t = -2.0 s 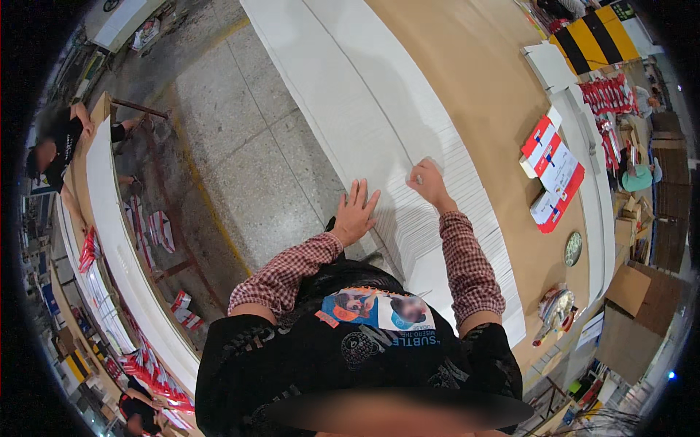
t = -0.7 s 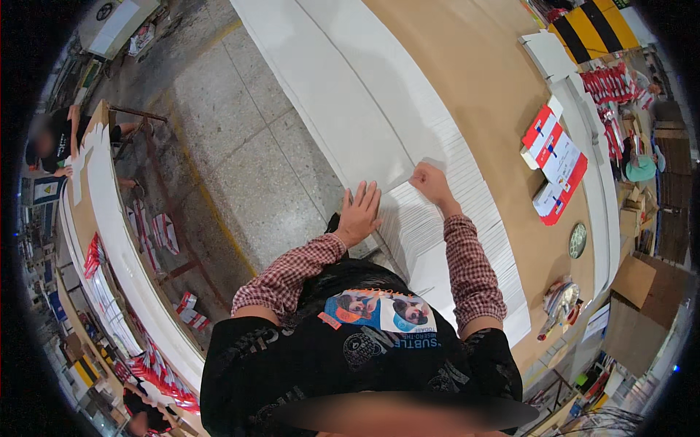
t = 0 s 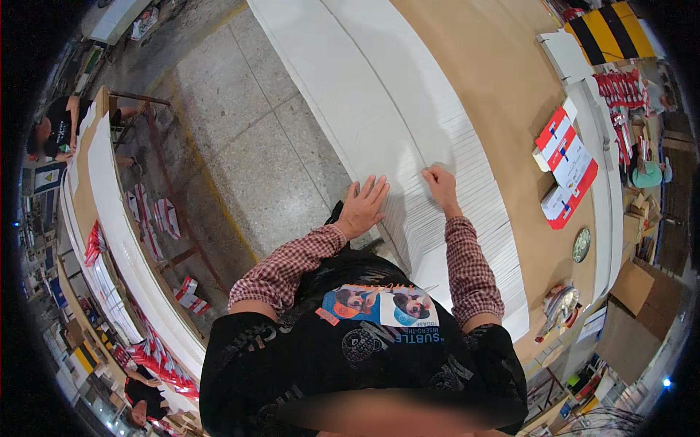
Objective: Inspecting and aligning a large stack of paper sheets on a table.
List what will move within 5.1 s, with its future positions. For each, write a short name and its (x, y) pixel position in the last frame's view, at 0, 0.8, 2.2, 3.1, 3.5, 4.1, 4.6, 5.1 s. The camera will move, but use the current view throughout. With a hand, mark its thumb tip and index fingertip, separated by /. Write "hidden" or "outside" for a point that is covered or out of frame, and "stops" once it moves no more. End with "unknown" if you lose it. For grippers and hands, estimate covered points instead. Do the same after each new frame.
left hand: (382, 216)/(387, 186) (380, 216)/(384, 185) (383, 216)/(391, 191) (399, 203)/(396, 192) (396, 205)/(397, 193) (388, 222)/(393, 194) (389, 227)/(394, 198) (389, 227)/(397, 201)
right hand: (424, 172)/(429, 178) (422, 170)/(427, 168) (423, 180)/(430, 186) (430, 183)/(431, 180) (425, 189)/(429, 185) (420, 182)/(428, 184) stops

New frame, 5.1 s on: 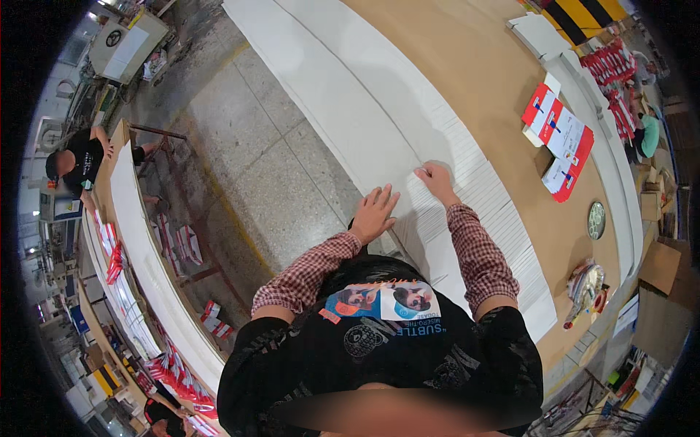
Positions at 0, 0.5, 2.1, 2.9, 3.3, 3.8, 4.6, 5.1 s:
stack of white die-cut cardboard sheets: (405, 197) (410, 199) (441, 261) (456, 271) (457, 273) (453, 273) (459, 277) (456, 271)
left hand: (393, 221)/(396, 194) (395, 222)/(399, 196) (393, 192)/(395, 198) (427, 270)/(424, 257) (433, 264)/(428, 247) (433, 271)/(428, 256) (439, 277)/(435, 261) (431, 265)/(432, 253)
right hand: (418, 171)/(424, 174) (423, 182)/(431, 181) (484, 346)/(497, 346) (482, 348)/(493, 345) (485, 349)/(493, 346) (489, 352)/(494, 349) (492, 355)/(496, 352) (493, 357)/(498, 355)

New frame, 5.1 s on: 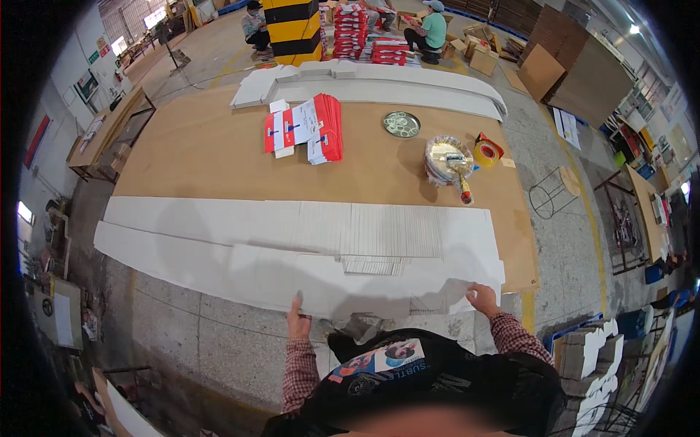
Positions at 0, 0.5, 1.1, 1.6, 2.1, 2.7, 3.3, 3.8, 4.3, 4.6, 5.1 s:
stack of white die-cut cardboard sheets: (328, 284) (335, 286) (349, 285) (331, 283) (323, 280) (336, 287) (340, 293) (349, 294) (335, 282) (322, 285) (292, 283)
left hand: (297, 299)/(298, 293) (305, 299)/(302, 297) (309, 299)/(302, 294) (301, 298)/(300, 296) (291, 293)/(292, 293) (312, 304)/(309, 306) (287, 296)/(288, 293) (285, 303)/(296, 306) (299, 300)/(309, 297) (307, 301)/(320, 307) (307, 310)/(317, 313)
right hand: (468, 295)/(471, 289) (471, 292)/(474, 287) (479, 292)/(482, 287) (483, 291)/(486, 287) (485, 288)/(487, 285) (490, 291)/(493, 288) (489, 289)/(493, 285) (495, 283)/(500, 282) (462, 254)/(460, 247) (404, 235)/(399, 228) (272, 249)/(266, 247)

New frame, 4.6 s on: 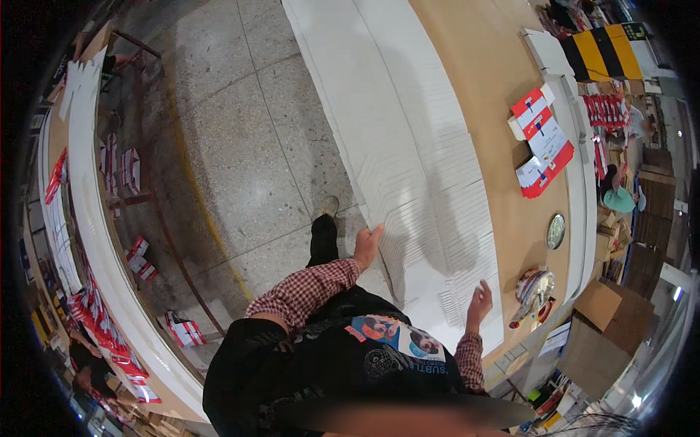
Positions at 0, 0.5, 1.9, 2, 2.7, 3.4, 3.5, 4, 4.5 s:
stack of white die-cut cardboard sheets: (405, 235) (398, 209) (388, 193) (388, 194) (393, 199) stops
left hand: (380, 225)/(378, 240) (373, 235)/(374, 245) (360, 195)/(365, 169) (360, 194)/(365, 169) (368, 196)/(375, 172) stops
right hand: (477, 289)/(480, 281) (427, 172)/(427, 164) (422, 178)/(427, 184) (422, 177)/(426, 184) (427, 191)/(430, 196) (420, 182)/(422, 191) (418, 183)/(422, 192) (428, 186)/(431, 188) (418, 187)/(427, 200)

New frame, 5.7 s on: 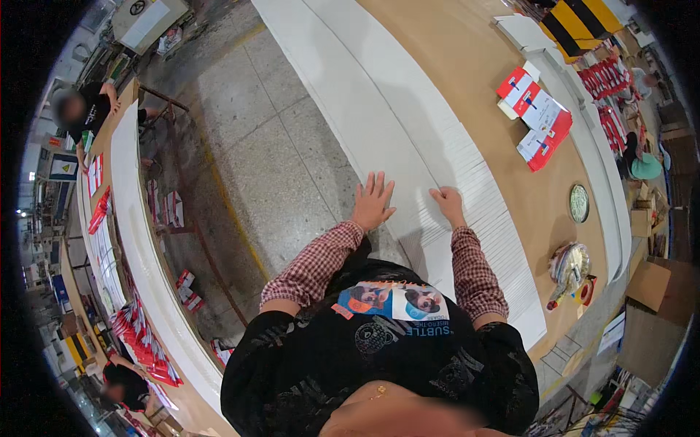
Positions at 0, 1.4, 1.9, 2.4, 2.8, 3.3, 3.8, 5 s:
stack of white die-cut cardboard sheets: (412, 210) (417, 211) (416, 203) (418, 198) (428, 229) (440, 259) (443, 269) (447, 265)
left hand: (394, 209)/(392, 183) (398, 214)/(395, 190) (396, 212)/(393, 188) (413, 187)/(413, 175) (403, 193)/(410, 201) (379, 200)/(407, 203) (419, 254)/(414, 237) (420, 255)/(413, 237)
right hand: (430, 190)/(442, 201) (436, 199)/(442, 204) (436, 190)/(441, 198) (435, 194)/(438, 202) (471, 254)/(479, 248) (474, 337)/(487, 330) stops

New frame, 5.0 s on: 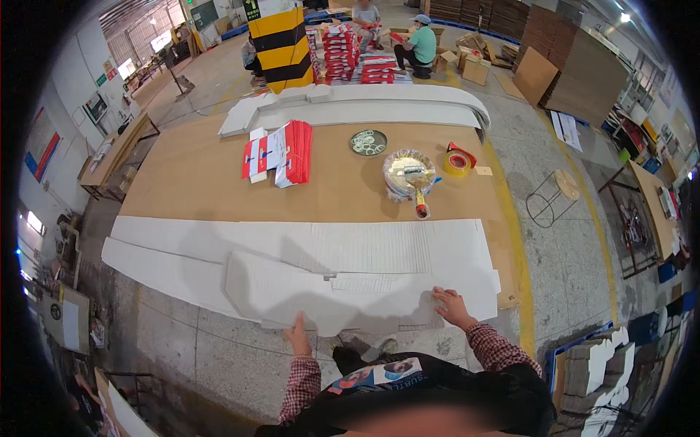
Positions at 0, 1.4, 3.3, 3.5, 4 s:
stack of white die-cut cardboard sheets: (328, 299) (332, 301) (356, 304) (354, 310) (342, 306)
left hand: (299, 316)/(290, 312) (298, 313)/(298, 313) (313, 333)/(309, 321) (319, 319)/(329, 321) (321, 318)/(331, 322)
right hand: (437, 310)/(435, 294) (449, 308)/(446, 292) (455, 296)/(453, 285) (454, 284)/(450, 276) (417, 270)/(412, 264)

